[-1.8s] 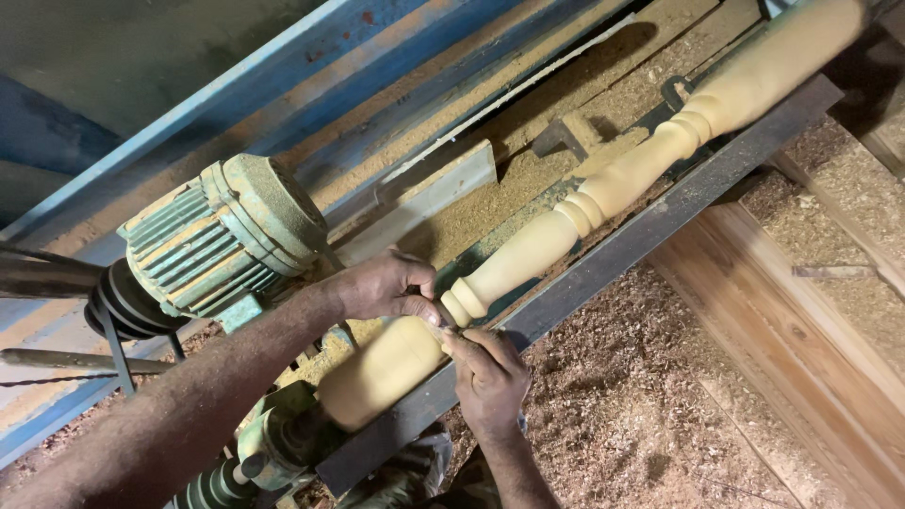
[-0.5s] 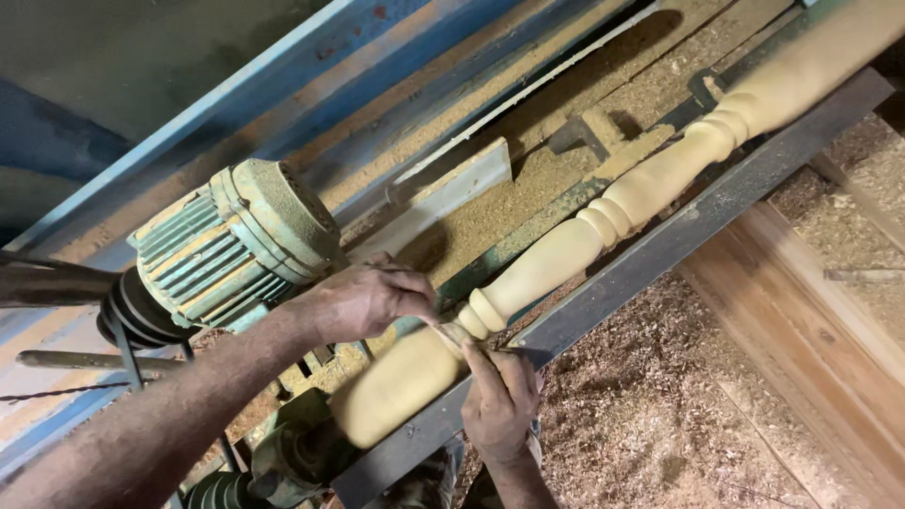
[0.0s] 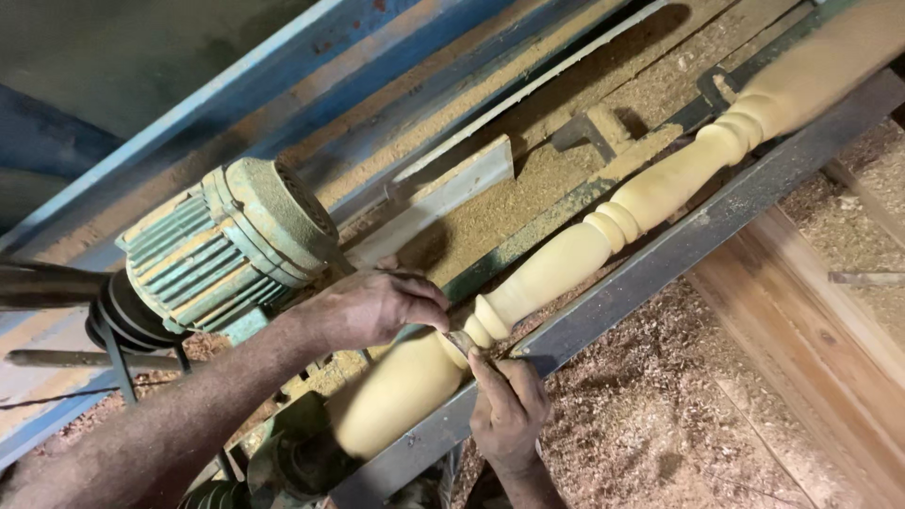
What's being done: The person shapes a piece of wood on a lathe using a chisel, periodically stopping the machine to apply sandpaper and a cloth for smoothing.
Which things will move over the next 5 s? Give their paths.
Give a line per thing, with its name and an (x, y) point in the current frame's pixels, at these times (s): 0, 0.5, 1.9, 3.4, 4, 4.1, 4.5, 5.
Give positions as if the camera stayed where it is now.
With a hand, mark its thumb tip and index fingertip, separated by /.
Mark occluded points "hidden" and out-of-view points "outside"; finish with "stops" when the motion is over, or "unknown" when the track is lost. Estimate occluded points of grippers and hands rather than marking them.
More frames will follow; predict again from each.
folded sandpaper strip: (460, 342) (453, 347) (626, 396) (570, 368) (574, 373) (576, 374) (559, 341) (589, 350)
left hand: (426, 333)/(451, 334) (389, 322)/(437, 333) (548, 345)/(563, 353) (543, 343)/(541, 324) (544, 356)/(541, 332) (544, 357)/(539, 332) (541, 341)/(555, 331) (539, 335)/(543, 322)
right hand: (486, 366)/(475, 353) (479, 367)/(470, 353) (604, 381)/(565, 365) (545, 324)/(532, 327) (543, 329)/(526, 336) (536, 339)/(528, 351) (571, 342)/(542, 307) (557, 324)/(530, 322)

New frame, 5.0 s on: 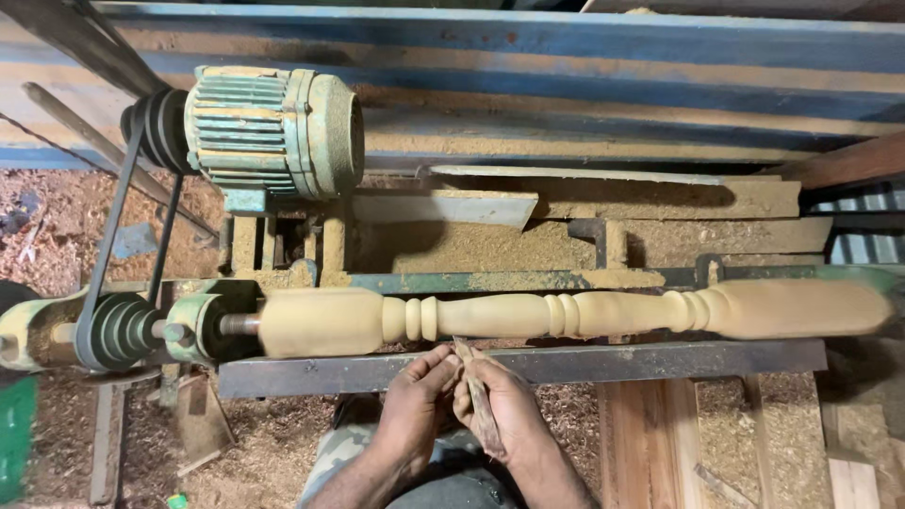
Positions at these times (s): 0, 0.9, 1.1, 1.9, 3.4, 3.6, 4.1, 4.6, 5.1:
folded sandpaper strip: (479, 399) (471, 402) (478, 404) (495, 412) (533, 435) (528, 369) (540, 373) (589, 314) (584, 311)
left hand: (451, 360)/(463, 353) (460, 369)/(471, 348) (467, 375)/(479, 352) (486, 382)/(497, 357) (529, 388)/(537, 389) (515, 332)/(519, 336) (541, 355)/(545, 352) (582, 311)/(583, 299) (581, 308)/(584, 295)
right hand: (472, 363)/(455, 346) (470, 367)/(465, 343) (478, 369)/(471, 343) (498, 378)/(493, 351) (536, 404)/(539, 369) (537, 418)/(526, 397) (546, 395)/(550, 384) (581, 332)/(595, 319) (576, 338)/(594, 322)

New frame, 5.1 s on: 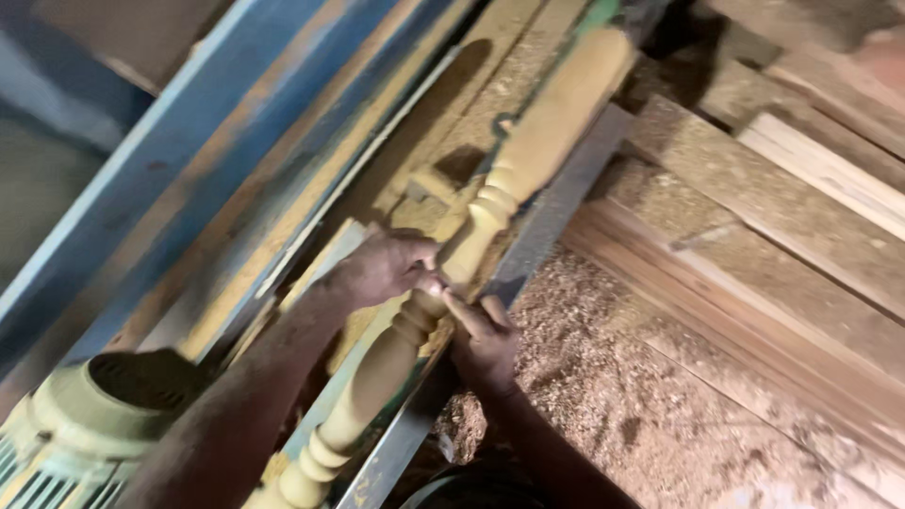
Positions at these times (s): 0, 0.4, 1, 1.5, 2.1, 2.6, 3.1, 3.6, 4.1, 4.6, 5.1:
folded sandpaper strip: (443, 288) (440, 300) (437, 280) (448, 266) (458, 253) (456, 251) (465, 241) (467, 236) (465, 239) (463, 250) (460, 286)
left hand: (441, 286)/(433, 273) (433, 295)/(422, 285) (430, 276)/(419, 267) (439, 266)/(427, 250) (450, 256)/(435, 234) (447, 255)/(431, 238) (457, 244)/(442, 223) (461, 242)/(442, 222) (457, 244)/(438, 227) (456, 253)/(446, 239) (451, 278)/(433, 270)
right hand: (459, 313)/(450, 293) (456, 321)/(445, 300) (455, 301)/(442, 288) (464, 299)/(452, 275) (466, 275)/(463, 258) (466, 271)/(463, 258) (487, 273)/(471, 245) (488, 275)/(471, 240) (485, 263)/(470, 242) (481, 265)/(468, 253) (486, 297)/(472, 287)

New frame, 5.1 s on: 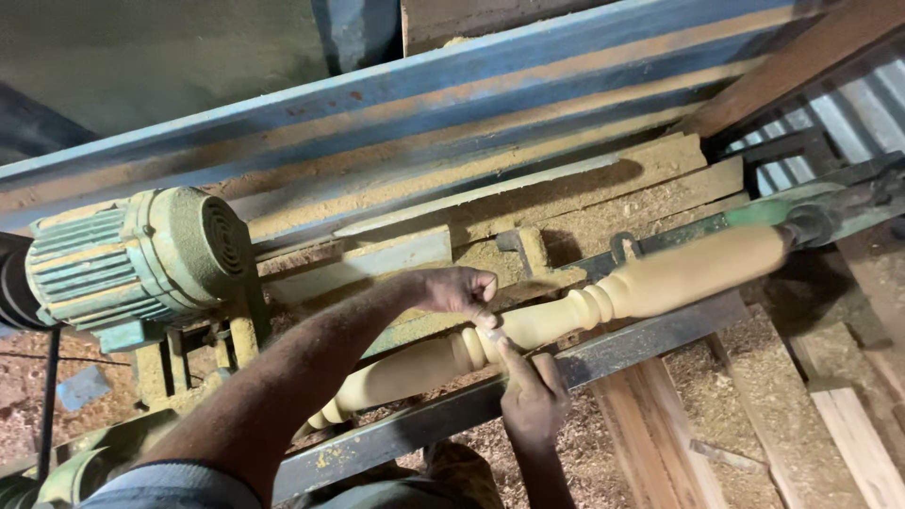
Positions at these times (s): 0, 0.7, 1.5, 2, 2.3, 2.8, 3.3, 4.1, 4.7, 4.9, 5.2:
folded sandpaper strip: (495, 335) (532, 319) (562, 313) (530, 376) (480, 402) (505, 308) (500, 301) (499, 308) (519, 316) (526, 314) (539, 308)
left hand: (492, 324)/(480, 305) (527, 312)/(515, 290) (492, 318)/(500, 314) (449, 418)/(466, 367) (434, 376)/(450, 339) (494, 272)/(490, 279) (491, 276)/(491, 270) (492, 282)/(487, 276) (512, 280)/(509, 272) (519, 280)/(513, 273) (532, 276)/(523, 272)
right hand: (510, 360)/(506, 343) (539, 343)/(538, 324) (625, 331)/(624, 295) (603, 342)/(599, 323) (525, 465)/(504, 449) (522, 342)/(510, 309) (508, 337)/(498, 308) (509, 337)/(501, 309) (527, 331)/(521, 301) (533, 329)/(527, 301) (549, 322)/(539, 296)

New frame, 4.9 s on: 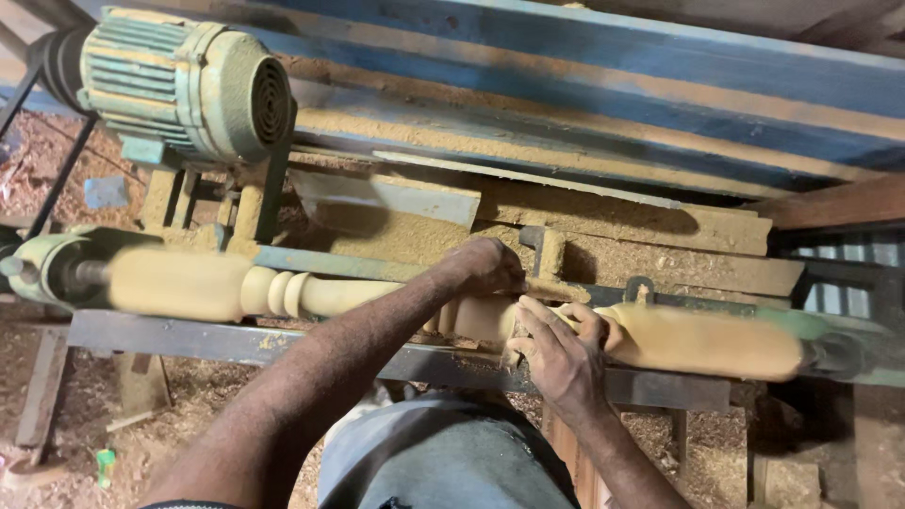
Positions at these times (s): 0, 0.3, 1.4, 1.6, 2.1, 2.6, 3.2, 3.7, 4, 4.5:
folded sandpaper strip: (513, 325) (529, 326) (512, 379) (501, 384) (478, 377) (598, 422) (532, 413) (548, 381) (550, 381) (553, 372)
left hand: (524, 290)/(522, 282) (539, 293)/(532, 286) (480, 366)/(504, 332) (467, 338)/(474, 334) (469, 395)/(466, 399) (589, 439)/(587, 390) (527, 367)/(533, 384) (543, 416)/(544, 360) (542, 419)/(545, 370) (540, 414)/(541, 372)
right hand: (512, 342)/(520, 314) (531, 343)/(534, 315) (516, 418)/(531, 396) (516, 431)/(515, 413) (619, 434)/(636, 422) (600, 452)/(578, 433) (538, 369)/(527, 351) (557, 367)/(544, 362) (557, 371)/(545, 362) (563, 369)/(552, 368)

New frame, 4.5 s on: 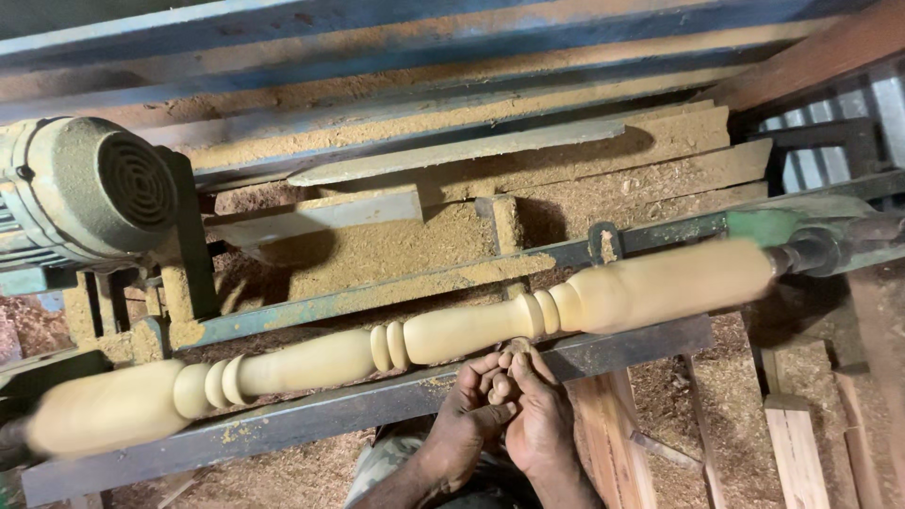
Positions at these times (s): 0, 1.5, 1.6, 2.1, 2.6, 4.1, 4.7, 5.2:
folded sandpaper strip: (515, 362) (503, 368) (504, 368) (501, 366) (497, 364) (491, 367) (481, 366) (458, 376)
left hand: (512, 409)/(505, 363) (503, 411)/(495, 371) (501, 411)/(493, 371) (494, 410)/(489, 382) (487, 412)/(476, 385) (484, 414)/(477, 386) (472, 418)/(466, 386) (451, 426)/(446, 396)
right hand: (523, 357)/(512, 359) (506, 358)/(492, 363) (506, 358)/(493, 364) (510, 358)/(494, 363) (494, 358)/(480, 365) (492, 360)/(483, 367) (485, 362)/(473, 368) (463, 367)/(450, 381)

